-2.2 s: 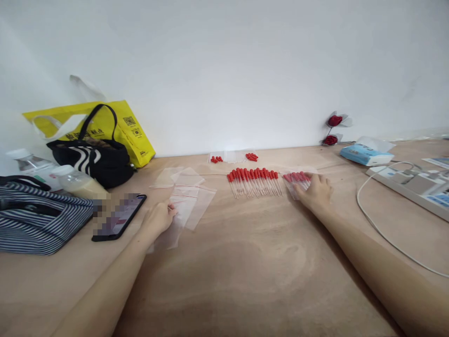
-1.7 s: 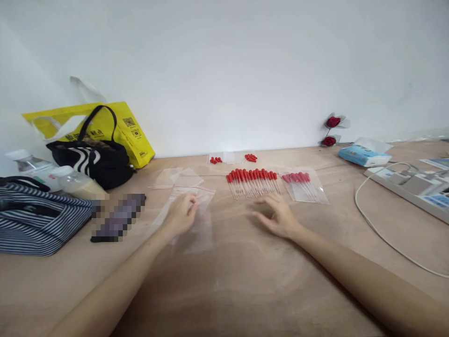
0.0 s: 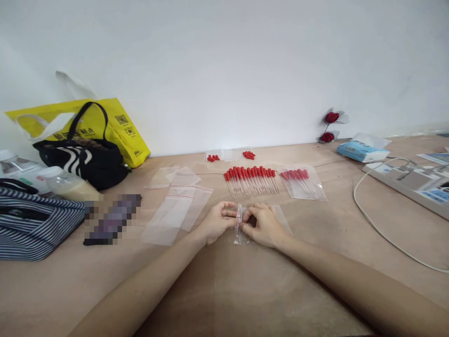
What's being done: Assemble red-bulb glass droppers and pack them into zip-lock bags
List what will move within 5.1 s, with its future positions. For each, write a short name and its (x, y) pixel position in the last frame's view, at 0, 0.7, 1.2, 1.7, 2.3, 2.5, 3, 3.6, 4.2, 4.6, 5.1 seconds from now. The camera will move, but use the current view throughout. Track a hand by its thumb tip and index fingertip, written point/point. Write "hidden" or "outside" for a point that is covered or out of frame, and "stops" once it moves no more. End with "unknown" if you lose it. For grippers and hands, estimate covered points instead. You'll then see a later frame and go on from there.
clear zip-lock bag: (261, 225) (254, 219) stops
red-bulb glass dropper: hidden hidden hidden hidden (228, 182) (229, 181) (213, 188) (210, 205) (239, 219) (248, 220) (252, 217)
red-bulb glass dropper: hidden hidden hidden hidden hidden (231, 181) (222, 188) (210, 189) stops
left hand: (244, 224)/(236, 207) (237, 215)/(230, 209) (236, 221)/(246, 224) (237, 221)/(253, 217) (231, 175)/(225, 178) (232, 176)/(227, 175) (211, 178)/(209, 176) (203, 200)/(196, 195) (230, 222)/(229, 216) (232, 225)/(233, 224) (239, 220)/(234, 221)
right hand: (243, 225)/(245, 225) (250, 217)/(249, 222) (245, 224)/(245, 211) (247, 239)/(243, 199) (247, 235)/(242, 203) (247, 234)/(242, 203) (248, 234)/(243, 204) (248, 234)/(243, 203) (244, 236)/(239, 205) (259, 239)/(248, 203) (257, 238)/(248, 204)

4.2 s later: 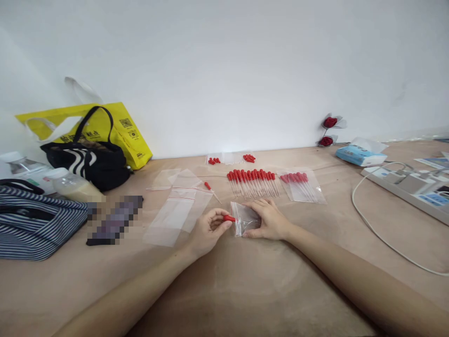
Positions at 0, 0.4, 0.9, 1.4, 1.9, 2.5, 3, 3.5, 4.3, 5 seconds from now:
red-bulb glass dropper: (239, 221) (248, 221) (252, 218) (251, 219) (251, 219) (251, 219) (251, 219) hidden hidden hidden
red-bulb glass dropper: (211, 191) (211, 191) (211, 191) (213, 193) (211, 204) (233, 211) (247, 216) (251, 219) hidden hidden
red-bulb glass dropper: hidden hidden hidden hidden hidden hidden hidden hidden (233, 183) (225, 173)
left hand: (230, 223)/(230, 218) (233, 227)/(233, 226) (240, 222)/(234, 223) (211, 182)/(206, 180) (198, 190)/(195, 192) (219, 212)/(213, 211) (232, 216)/(231, 208) (239, 224)/(236, 208) (234, 177)/(231, 176) (230, 164)/(229, 166)
right hand: (244, 238)/(240, 207) (259, 241)/(249, 205) (258, 240)/(249, 206) (257, 240)/(248, 206) (257, 240)/(248, 205) (258, 240)/(249, 206) (257, 241)/(248, 205) (255, 236)/(249, 204) (255, 236)/(248, 204) (258, 232)/(251, 200)

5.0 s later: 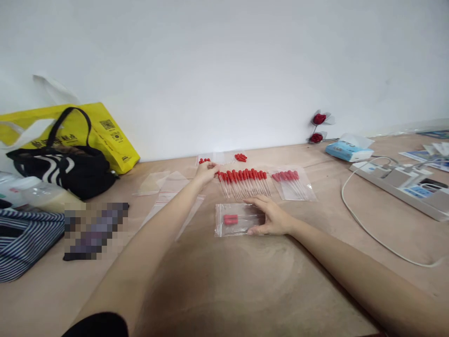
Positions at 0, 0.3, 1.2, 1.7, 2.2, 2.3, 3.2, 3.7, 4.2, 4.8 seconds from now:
red-bulb glass dropper: (216, 175) (194, 204) (226, 213) (238, 214) (239, 211) (239, 211) (239, 211) hidden hidden hidden
red-bulb glass dropper: hidden hidden hidden hidden (229, 185) (229, 184) (206, 205) (226, 209) (241, 210) (245, 211)
left hand: (221, 166)/(219, 168) (184, 187)/(180, 191) (215, 216)/(209, 212) (224, 215)/(221, 207) (230, 174)/(226, 176) (233, 169)/(230, 171) (194, 196)/(188, 198) (214, 210)/(208, 208) (224, 211)/(224, 210) (225, 222)/(226, 212)

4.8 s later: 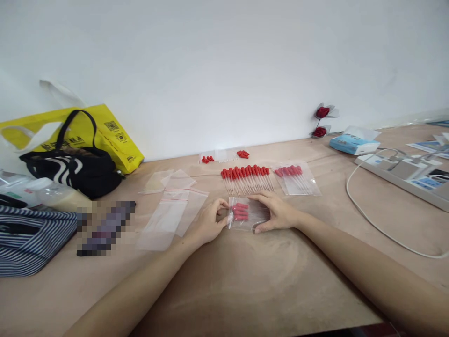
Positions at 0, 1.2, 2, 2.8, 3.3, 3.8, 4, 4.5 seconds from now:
red-bulb glass dropper: hidden (234, 178) (208, 210) (218, 216) (237, 221) (245, 223) (246, 223) (235, 220)
left hand: (229, 217)/(230, 208) (237, 162)/(234, 164) (196, 198)/(188, 201) (210, 213)/(202, 213) (228, 220)/(226, 220) (234, 225)/(236, 224) (233, 222)/(233, 223) (218, 213)/(218, 217)

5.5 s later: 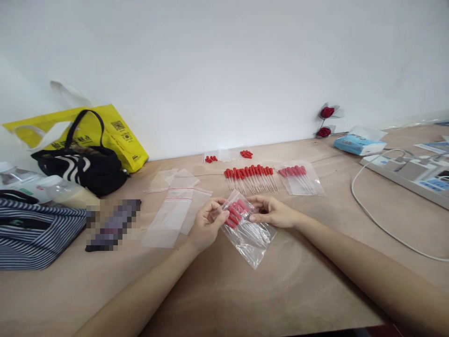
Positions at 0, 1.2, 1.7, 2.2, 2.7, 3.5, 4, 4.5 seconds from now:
clear zip-lock bag: (247, 229) (298, 182) stops
clear zip-lock bag: (166, 220) (167, 215) (180, 209) (235, 207) (263, 227) (259, 223) (259, 220) (257, 218)
left hand: (228, 213)/(221, 219) (170, 203)/(159, 195) (165, 199)/(162, 203) (209, 204)/(203, 205) (240, 217)/(235, 214) (247, 226)/(249, 209) (229, 181)/(225, 178) unknown
right hand: (250, 222)/(242, 204) (284, 182)/(285, 173) (281, 185)/(280, 182) (264, 195)/(261, 188) (256, 214)/(249, 207) (246, 247)/(241, 199) (252, 242)/(243, 205) (252, 243)/(243, 207)

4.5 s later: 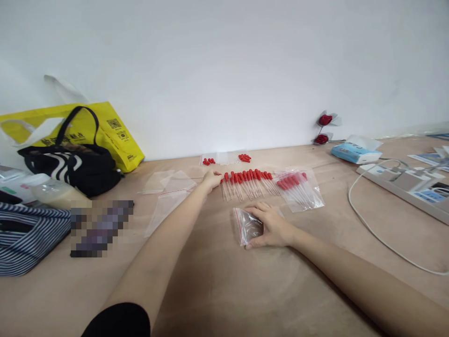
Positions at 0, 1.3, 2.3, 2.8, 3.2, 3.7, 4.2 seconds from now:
red-bulb glass dropper: hidden (238, 233) (247, 226) stops
red-bulb glass dropper: hidden (204, 193) (204, 193) (206, 194) (206, 185) (209, 214) (236, 220)
right hand: (248, 252)/(240, 213) (235, 250)/(234, 213) (264, 250)/(250, 210) (260, 247)/(246, 209) stops

